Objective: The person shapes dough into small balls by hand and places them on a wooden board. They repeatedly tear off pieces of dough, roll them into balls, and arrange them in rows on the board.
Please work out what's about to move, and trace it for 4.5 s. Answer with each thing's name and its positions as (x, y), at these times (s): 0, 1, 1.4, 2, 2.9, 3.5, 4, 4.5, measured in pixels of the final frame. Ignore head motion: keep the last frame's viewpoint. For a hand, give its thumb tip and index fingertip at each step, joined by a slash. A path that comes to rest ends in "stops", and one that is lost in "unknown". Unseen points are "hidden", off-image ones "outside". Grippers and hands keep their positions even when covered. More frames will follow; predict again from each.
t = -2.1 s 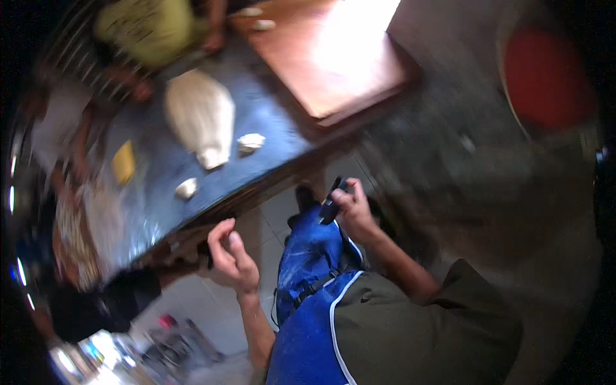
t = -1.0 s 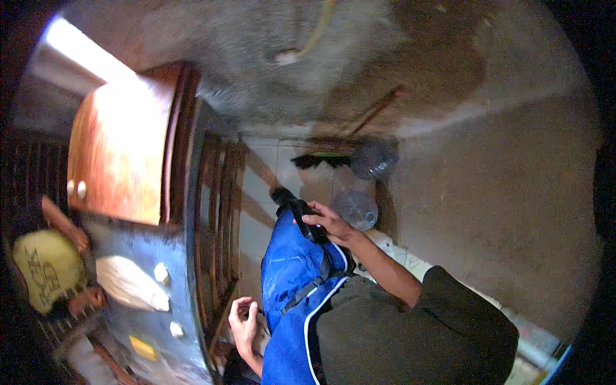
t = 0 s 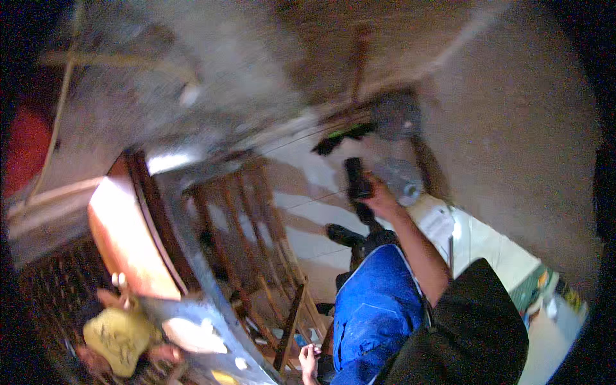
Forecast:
small dough ball: (241, 363) (241, 363) (241, 363) (241, 363) (254, 360) (257, 353) (254, 347) (266, 348)
small dough ball: (207, 325) (207, 325) (207, 325) (207, 325) (233, 313) (250, 304) (247, 304) (244, 303)
left hand: (312, 345)/(315, 345) (308, 218)/(307, 222) (307, 220)/(305, 225) (311, 288)/(310, 281) (261, 335)/(259, 340) stops
right hand: (356, 195)/(358, 178) (399, 143)/(402, 145) (372, 159)/(376, 157) (277, 235)/(275, 235) (240, 295)/(228, 289) (255, 287)/(244, 285) (239, 285)/(232, 284) (246, 293)/(234, 295)

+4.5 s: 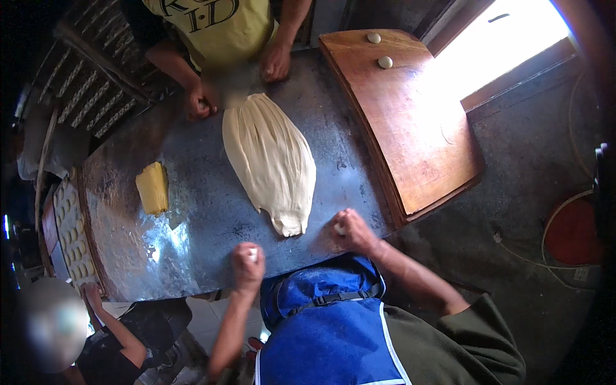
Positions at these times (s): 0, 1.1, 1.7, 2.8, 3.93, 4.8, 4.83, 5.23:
small dough ball: (253, 254) (241, 262) (408, 154) stops
small dough ball: (340, 228) hidden (420, 186) stops
small dough ball: hidden hidden hidden hidden hidden (348, 205) (347, 206) (336, 216)
left hand: (256, 238)/(249, 236) (241, 264)/(244, 256) (392, 172)/(407, 139) (311, 199)/(318, 203) (258, 252)/(257, 242) (253, 226)/(239, 226) (253, 225)/(239, 226) (248, 228)/(238, 229)
right hand: (331, 218)/(334, 206) (342, 226)/(341, 215) (406, 195)/(445, 176) (315, 239)/(326, 240) (336, 231)/(330, 217) (334, 206)/(339, 198) (330, 207)/(335, 197) (326, 207)/(332, 195)

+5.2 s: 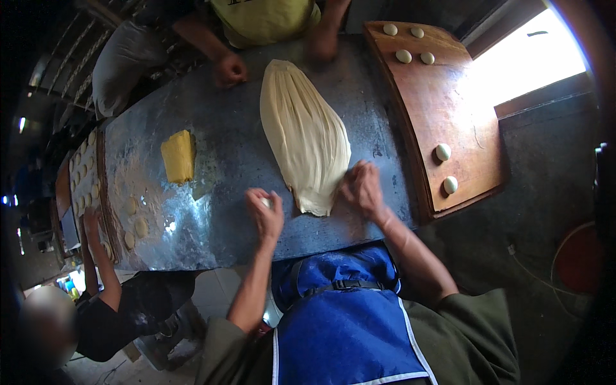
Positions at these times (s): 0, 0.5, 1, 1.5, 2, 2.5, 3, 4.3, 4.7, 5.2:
small dough ball: (266, 202) (263, 221) (298, 234) (260, 205) (274, 216) (241, 212) (323, 185) (470, 150) stops
small dough ball: (365, 203) (348, 215) (327, 229) (365, 205) (349, 203) (358, 204) (368, 205) (475, 175) stops
left hand: (274, 206)/(264, 206) (274, 218)/(270, 213) (307, 234)/(305, 224) (266, 193)/(252, 192) (274, 205)/(267, 204) (255, 210)/(248, 209) (317, 200)/(332, 193) (320, 200)/(314, 189) (323, 194)/(337, 200) (325, 200)/(328, 204)
right hand: (356, 194)/(363, 182) (362, 207)/(365, 197) (317, 240)/(318, 232) (357, 196)/(364, 185) (351, 197)/(359, 183) (362, 193)/(367, 184) (368, 214)/(373, 197) (334, 204)/(326, 209) (332, 207)/(333, 206) (304, 198)/(298, 201)

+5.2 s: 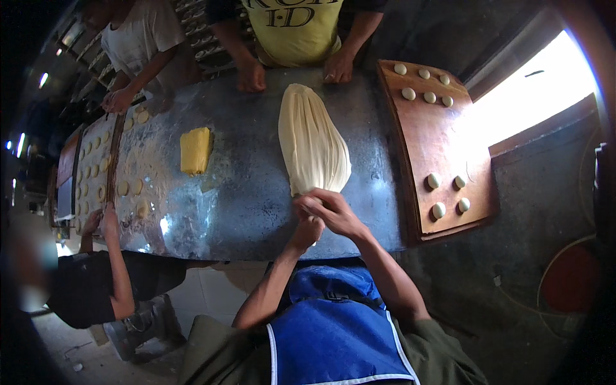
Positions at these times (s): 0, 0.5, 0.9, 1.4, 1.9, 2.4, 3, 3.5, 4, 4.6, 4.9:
small dough ball: hidden hidden (282, 201) (285, 211) (276, 222) (260, 199) (247, 217) (252, 222) (293, 221) (266, 232) (281, 223)
small dough ball: hidden hidden (354, 214) (356, 224) (359, 235) (366, 225) (375, 212) (375, 222) (364, 227) (361, 236) (366, 227)
left hand: (323, 214)/(324, 219) (330, 251)/(329, 248) (278, 193)/(266, 187) (281, 208)/(273, 204) (286, 209)/(277, 206) (269, 204)/(263, 203) (261, 215)/(256, 214) (256, 235)/(254, 210) (293, 227)/(294, 209) (274, 228)/(263, 207) (280, 210)/(274, 207)
right hand: (306, 200)/(300, 204) (308, 226)/(307, 221) (351, 206)/(367, 188) (344, 212)/(352, 204) (346, 223)/(353, 209) (352, 213)/(359, 204) (361, 209)/(367, 203) (373, 232)/(379, 214) (363, 232)/(363, 217) (358, 231)/(362, 220) (344, 211)/(351, 204)

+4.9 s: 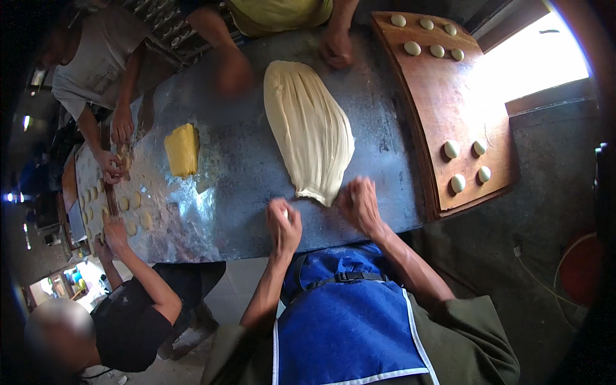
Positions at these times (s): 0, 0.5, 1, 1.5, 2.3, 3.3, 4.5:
small dough ball: (286, 214) (252, 209) (256, 217) (480, 142) (498, 146) stops
small dough ball: (379, 204) (387, 186) (421, 188) (458, 191) (504, 174) stops
left hand: (283, 198)/(275, 197) (269, 201)/(261, 202) (263, 214)/(257, 209) (464, 153)/(489, 142) (322, 245)/(321, 238) (319, 171)/(345, 193) (329, 207)/(331, 211)
right hand: (353, 189)/(360, 182) (371, 185)/(375, 181) (369, 194)/(375, 191) (453, 187)/(462, 182) (339, 200)/(344, 171) (335, 195)/(337, 206) (288, 170)/(292, 179)

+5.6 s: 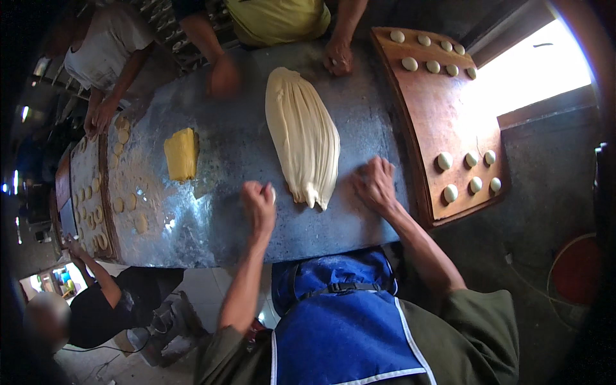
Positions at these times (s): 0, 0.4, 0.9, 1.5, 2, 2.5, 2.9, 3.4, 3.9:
small dough ball: (271, 195) (270, 198) (278, 227) (256, 222) (299, 238) (261, 227) (257, 216) (268, 204) (258, 226)
small dough ball: hidden hidden (356, 213) (356, 206) (320, 232) (379, 226) (366, 217) (369, 212) (373, 207)
left hand: (277, 201)/(266, 201) (282, 206)/(273, 206) (276, 210)/(269, 210) (264, 219)/(255, 217) (300, 237)/(298, 224) (267, 212)/(259, 208) (277, 206)/(267, 204) (271, 204)/(262, 204) (269, 210)/(262, 209)
right hand: (358, 190)/(366, 182) (358, 189)/(365, 182) (351, 199)/(358, 190) (356, 197)/(364, 194) (321, 240)/(319, 228) (365, 219)/(367, 202) (347, 209)/(352, 200) (353, 191)/(360, 183) (361, 193)/(365, 190)

